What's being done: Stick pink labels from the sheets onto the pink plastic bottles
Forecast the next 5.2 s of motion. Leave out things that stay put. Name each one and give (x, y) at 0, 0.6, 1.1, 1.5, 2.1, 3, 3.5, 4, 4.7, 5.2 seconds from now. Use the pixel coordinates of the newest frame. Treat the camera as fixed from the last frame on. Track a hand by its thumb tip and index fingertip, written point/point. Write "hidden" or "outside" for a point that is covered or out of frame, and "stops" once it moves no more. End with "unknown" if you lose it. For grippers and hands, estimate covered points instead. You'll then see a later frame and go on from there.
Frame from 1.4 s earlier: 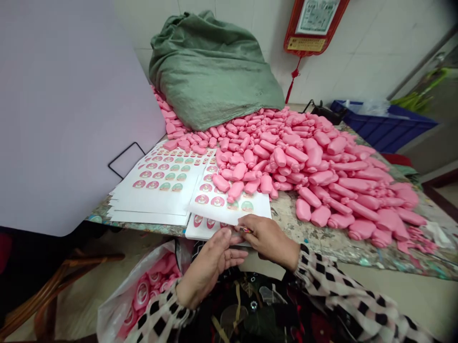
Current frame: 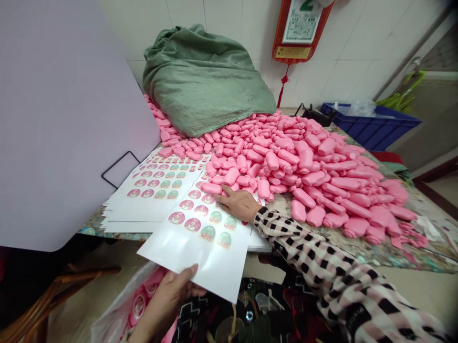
sheet of pink and green stickers: (205, 229) (199, 230) (198, 221) (195, 223) (195, 223) (195, 223) (190, 222) (190, 223) (208, 218) (207, 215)
pink plastic bottle: hidden hidden (262, 185) (262, 184) (229, 254) (227, 232) (230, 230) (230, 229) (237, 217) (238, 216)
left hand: (201, 265)/(203, 261) (181, 271)/(186, 273) (206, 264)/(201, 267) (209, 295)/(207, 307) (230, 237)/(235, 237) (233, 243)/(230, 230) (231, 242)/(237, 224) (231, 241)/(237, 226) (238, 228)/(240, 213) (238, 228)/(241, 211)
right hand: (222, 205)/(216, 197) (246, 192)/(240, 186) (254, 198)/(249, 192) (252, 196)/(248, 195) (246, 270)/(233, 245) (249, 224)/(251, 226) (249, 226)/(250, 228) (248, 227)/(249, 230) (252, 213)/(252, 214) (253, 217)/(252, 218)

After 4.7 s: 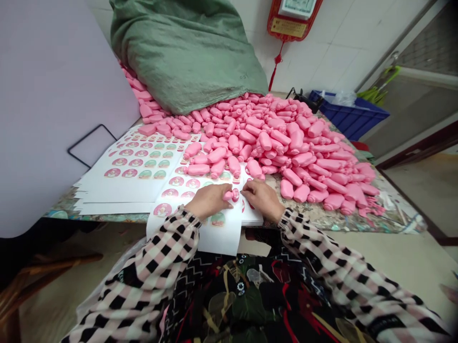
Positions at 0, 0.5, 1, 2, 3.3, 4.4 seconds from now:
pink oval label: (243, 205) (243, 205) (243, 205) (243, 205) (242, 206) (235, 198)
left hand: (231, 206)/(232, 192) (230, 206)/(233, 190) (230, 206)/(232, 190) (231, 206)/(232, 192) (233, 206)/(235, 197) (229, 181)/(239, 189)

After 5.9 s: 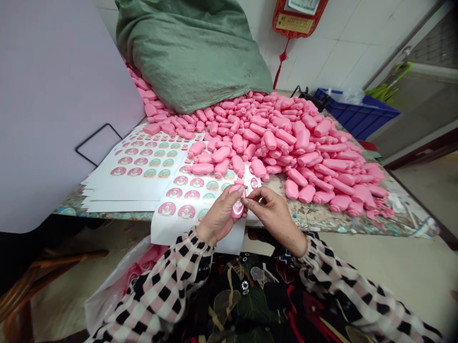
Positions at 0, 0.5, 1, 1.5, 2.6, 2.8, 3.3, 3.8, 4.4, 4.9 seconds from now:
pink plastic bottle: (237, 203) (227, 196) (237, 206) (237, 206) (238, 207) (238, 206) (239, 205) (238, 204) (236, 197) (236, 197)
pink oval label: (238, 205) (227, 197) (238, 206) (238, 207) (238, 206) (239, 205) (241, 205) (241, 206) (243, 202) (242, 200)
left hand: (244, 188)/(245, 191) (227, 182)/(231, 182) (223, 186)/(244, 191) (222, 187)/(246, 192) (237, 191)/(243, 191) (237, 192)/(242, 192) (237, 192)/(242, 191) (241, 194)/(241, 192) (241, 191)/(239, 190) (238, 190)/(235, 190)
right hand: (245, 200)/(248, 202) (254, 196)/(254, 200) (253, 201)/(250, 201) (253, 203)/(249, 204) (251, 209)/(247, 209) (251, 210)/(247, 209) (250, 210)/(251, 210) (250, 211)/(250, 211) (250, 207)/(251, 209) (256, 206)/(255, 206)

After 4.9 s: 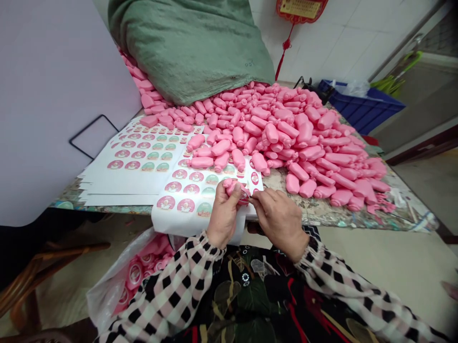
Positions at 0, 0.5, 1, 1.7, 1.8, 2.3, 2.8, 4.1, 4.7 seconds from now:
pink plastic bottle: (236, 191) (235, 190) (236, 192) (237, 195) (238, 195) (239, 196) (240, 197) (249, 208) (254, 210)
pink oval label: (243, 194) (238, 192) (240, 194) (240, 197) (241, 197) (243, 199) (243, 200) (249, 210) (255, 211)
left hand: (238, 184)/(235, 184) (234, 183)/(232, 184) (237, 186)/(232, 185) (239, 185)/(235, 187) (240, 186)/(235, 187) (242, 187)/(238, 187) (242, 188)/(239, 188) (250, 190)/(255, 194) (264, 225)/(264, 192)
right hand: (257, 201)/(256, 200) (247, 200)/(250, 199) (247, 201)/(250, 207) (246, 200)/(253, 206) (246, 200)/(253, 207) (246, 201)/(253, 209) (245, 202)/(253, 210) (251, 202)/(251, 201) (255, 209)/(257, 191)

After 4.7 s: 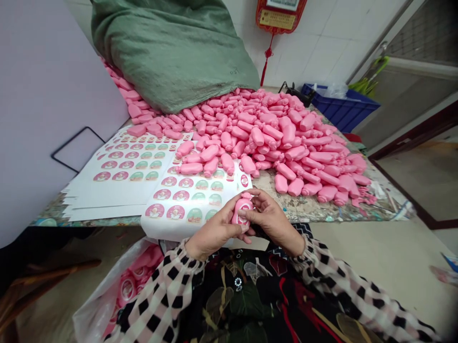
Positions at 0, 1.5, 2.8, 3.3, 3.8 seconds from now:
pink plastic bottle: (243, 212) (248, 206) (238, 210) (221, 227) (136, 296)
pink oval label: (243, 212) (250, 206) (238, 211) (218, 228) (137, 294)
left hand: (252, 226)/(251, 194) (254, 219)/(252, 194) (244, 224)/(242, 200) (228, 220)/(231, 215) (143, 285)/(146, 279)
right hand: (243, 211)/(245, 194) (258, 198)/(250, 200) (262, 196)/(255, 196) stops

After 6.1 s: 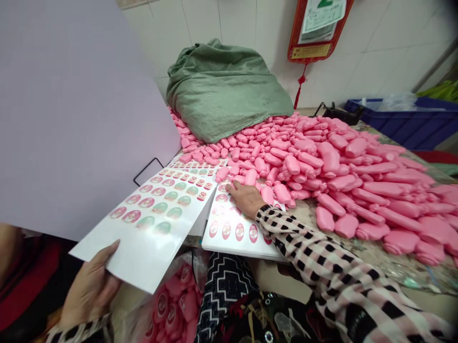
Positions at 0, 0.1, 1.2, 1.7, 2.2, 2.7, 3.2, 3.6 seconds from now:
sheet of pink and green stickers: hidden (163, 205) hidden hidden (175, 193) stops
pink plastic bottle: (325, 219) (325, 219) (325, 219) (324, 214) (323, 219) (270, 255) (248, 242) (242, 236)
small metal tweezers: hidden hidden (314, 269) (309, 270) (304, 272) (298, 273) hidden hidden
right hand: (233, 196)/(228, 186) (233, 196)/(227, 186) (324, 268)/(308, 249) (319, 221)/(324, 213) (326, 228)/(327, 213) (285, 276)/(277, 248) (290, 207)/(287, 197) (277, 204)/(278, 195)

